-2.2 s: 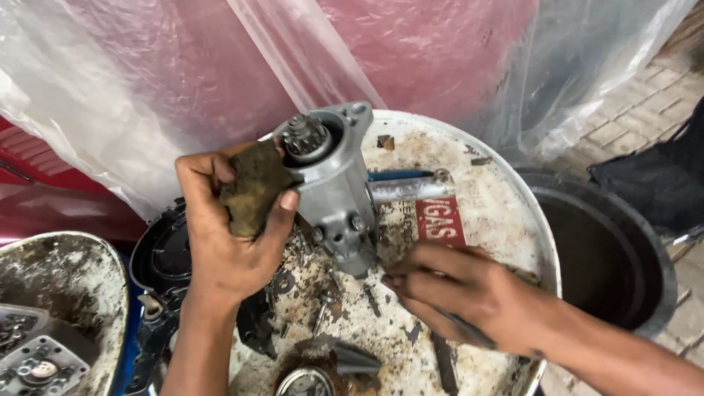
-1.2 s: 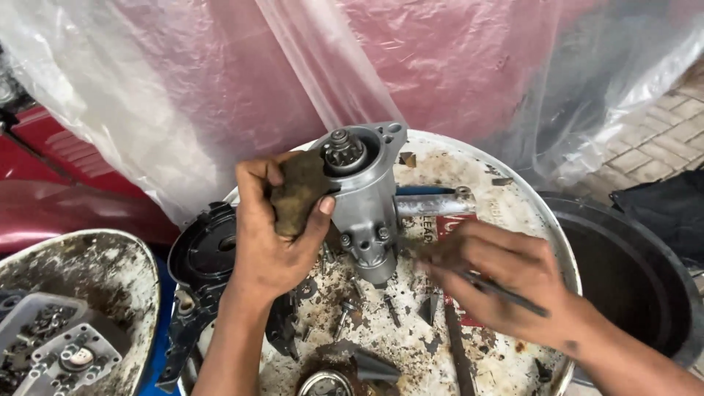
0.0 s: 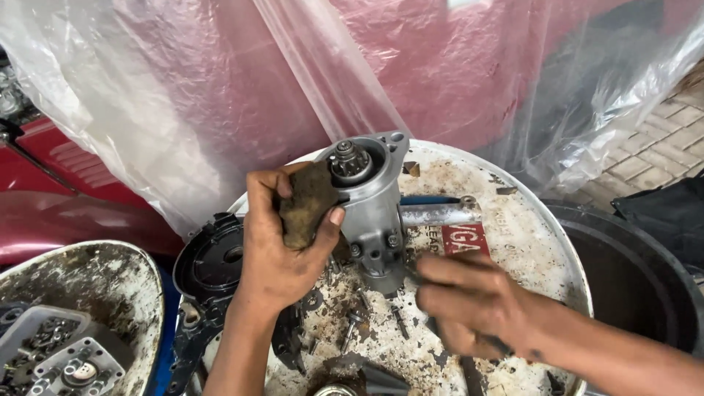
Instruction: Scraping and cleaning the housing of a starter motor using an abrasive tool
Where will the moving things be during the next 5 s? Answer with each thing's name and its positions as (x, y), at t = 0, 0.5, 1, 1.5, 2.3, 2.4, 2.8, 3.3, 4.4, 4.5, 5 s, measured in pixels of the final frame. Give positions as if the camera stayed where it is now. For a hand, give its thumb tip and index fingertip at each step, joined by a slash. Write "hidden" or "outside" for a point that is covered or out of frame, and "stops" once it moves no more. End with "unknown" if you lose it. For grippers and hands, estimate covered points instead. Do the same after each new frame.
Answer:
silver starter motor: (368, 212) (371, 215) (368, 219) (372, 224) (378, 219) (379, 220) (382, 218) stops
thin metal scraper rod: (462, 314) (489, 303) (446, 324) (458, 342) (488, 319) (480, 315) (474, 282) (493, 282) (479, 309) (487, 310) (491, 265)
right hand: (473, 326)/(447, 324) (470, 293)/(440, 288) (444, 334)/(434, 336) (444, 346)/(434, 334) (463, 291)/(451, 312) (459, 296)/(440, 307) (466, 267)/(458, 287) (475, 269)/(461, 296) (454, 309)/(455, 324) (464, 307)/(457, 322) (469, 251)/(463, 282)

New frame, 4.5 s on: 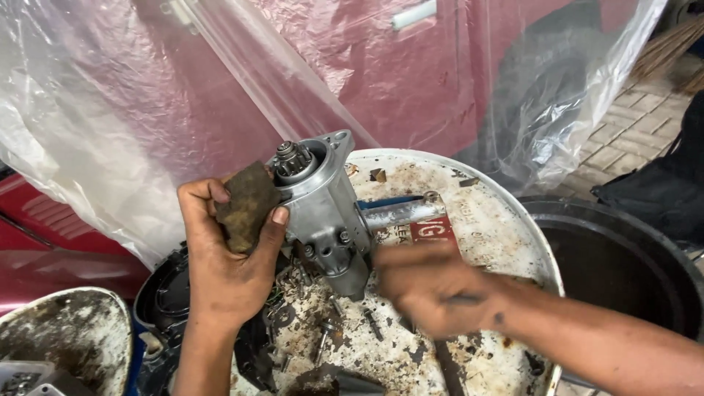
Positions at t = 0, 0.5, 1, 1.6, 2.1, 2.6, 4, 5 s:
silver starter motor: (322, 215) (322, 215) (321, 210) (323, 210) (321, 212) (323, 215) (319, 214) (307, 192)
thin metal scraper rod: (431, 288) (432, 242) (447, 237) (442, 244) (431, 261) (443, 262) (443, 233) (342, 205)
right hand: (404, 287)/(407, 306) (409, 233)/(408, 265) (411, 223)/(402, 253) (408, 230)/(403, 261) (409, 251)/(406, 278) (418, 234)/(402, 262) (413, 218)/(395, 243) (334, 205)/(321, 228)

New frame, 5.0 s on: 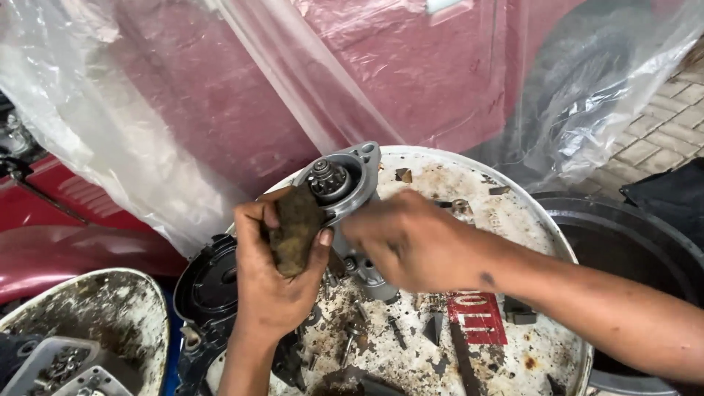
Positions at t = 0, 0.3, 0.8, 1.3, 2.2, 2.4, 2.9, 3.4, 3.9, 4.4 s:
silver starter motor: (347, 220) (347, 223) (354, 230) (355, 226) (376, 207) (376, 208) (360, 215) (358, 214) (361, 218) (354, 217)
dirty olive-brown sponge: (295, 229) (295, 230) (295, 233) (288, 231) (260, 228) (257, 245) (299, 226) (304, 223) (308, 221) (299, 219)
thin metal scraper rod: (385, 244) (395, 272) (416, 249) (428, 234) (461, 155) (468, 158) (410, 277) (397, 249) (415, 223) (396, 226)
left hand: (325, 237)/(279, 225) (322, 236)/(278, 228) (325, 235)/(279, 228) (324, 237)/(278, 225) (284, 240)/(243, 210) (280, 256)/(239, 229) (323, 231)/(285, 226) (328, 229)/(290, 224) (329, 230)/(287, 221) (323, 229)/(284, 224)
right hand: (376, 243)/(364, 268) (381, 242)/(355, 262) (396, 248)/(380, 274) (377, 249)/(374, 269) (435, 134)/(414, 149) (433, 141)/(417, 161) (376, 270)/(396, 292) (380, 266)/(389, 290) (381, 225)/(389, 255) (374, 226)/(368, 249)

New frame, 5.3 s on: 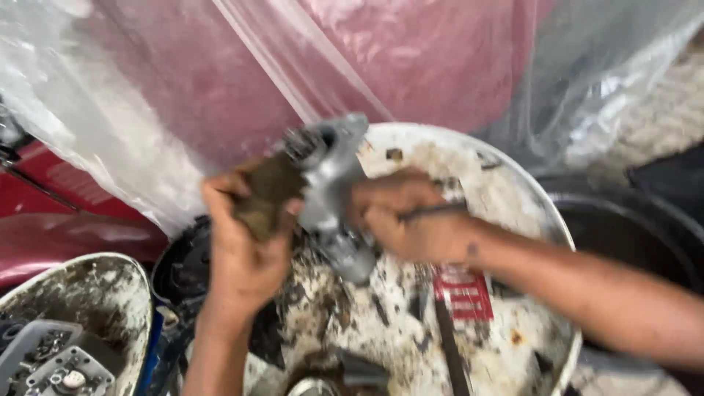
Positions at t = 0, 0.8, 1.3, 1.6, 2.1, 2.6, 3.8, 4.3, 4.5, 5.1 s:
silver starter motor: (330, 198) (334, 197) (333, 190) (331, 193) (332, 192) (337, 190) (337, 187) (336, 173) (328, 173) (319, 189)
dirty olive-brown sponge: (267, 196) (273, 193) (276, 188) (272, 191) (279, 193) (270, 191) (255, 184) (264, 178) (260, 178) (266, 185)
thin metal scraper rod: (412, 216) (429, 172) (418, 158) (411, 167) (416, 174) (436, 164) (420, 178) (434, 174) (426, 198) (395, 223)
left hand: (297, 206)/(255, 195) (297, 206)/(257, 196) (298, 200)/(258, 192) (294, 202)/(254, 196) (296, 199)/(259, 190) (300, 194)/(264, 186) (286, 193)/(243, 175) (303, 183)/(247, 172) (298, 188)/(244, 174) (293, 201)/(247, 177)
right hand: (370, 204)/(366, 229) (385, 180)/(375, 215) (384, 174)/(370, 201) (383, 178)/(370, 206) (377, 168)/(372, 190) (378, 171)/(371, 195) (394, 165)/(388, 188) (394, 170)/(399, 194) (360, 184)/(373, 203) (328, 223)/(341, 257)

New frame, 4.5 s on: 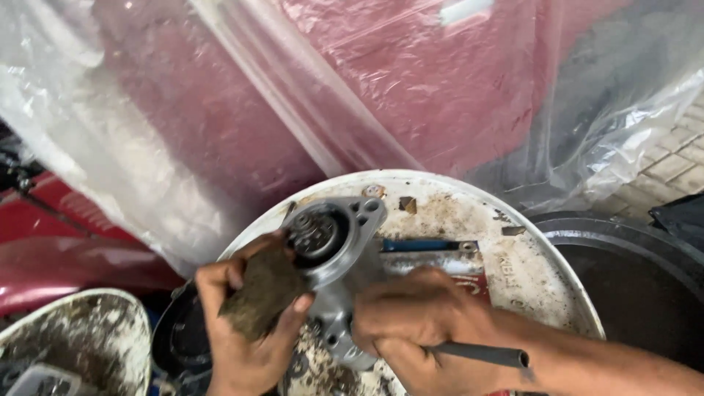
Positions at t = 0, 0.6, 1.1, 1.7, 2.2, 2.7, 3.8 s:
silver starter motor: (339, 282) (328, 300) (317, 310) (318, 319) (322, 309) (323, 301) (318, 300)
dirty olive-brown sponge: (264, 290) (271, 293) (263, 297) (260, 303) (263, 298) (270, 292) (262, 309)
thin metal scraper rod: (451, 348) (413, 365) (376, 335) (365, 321) (360, 358) (327, 357) hidden
left hand: (305, 303)/(247, 284) (300, 305)/(250, 290) (296, 313)/(247, 286) (294, 316)/(243, 295) (297, 307)/(248, 288) (298, 310)/(256, 283) (271, 371)/(249, 301)
right hand: (374, 315)/(389, 346) (336, 352)/(350, 394) (322, 338)/(312, 340) (316, 283)/(322, 305) (322, 327)/(354, 357) outside/(345, 378) outside

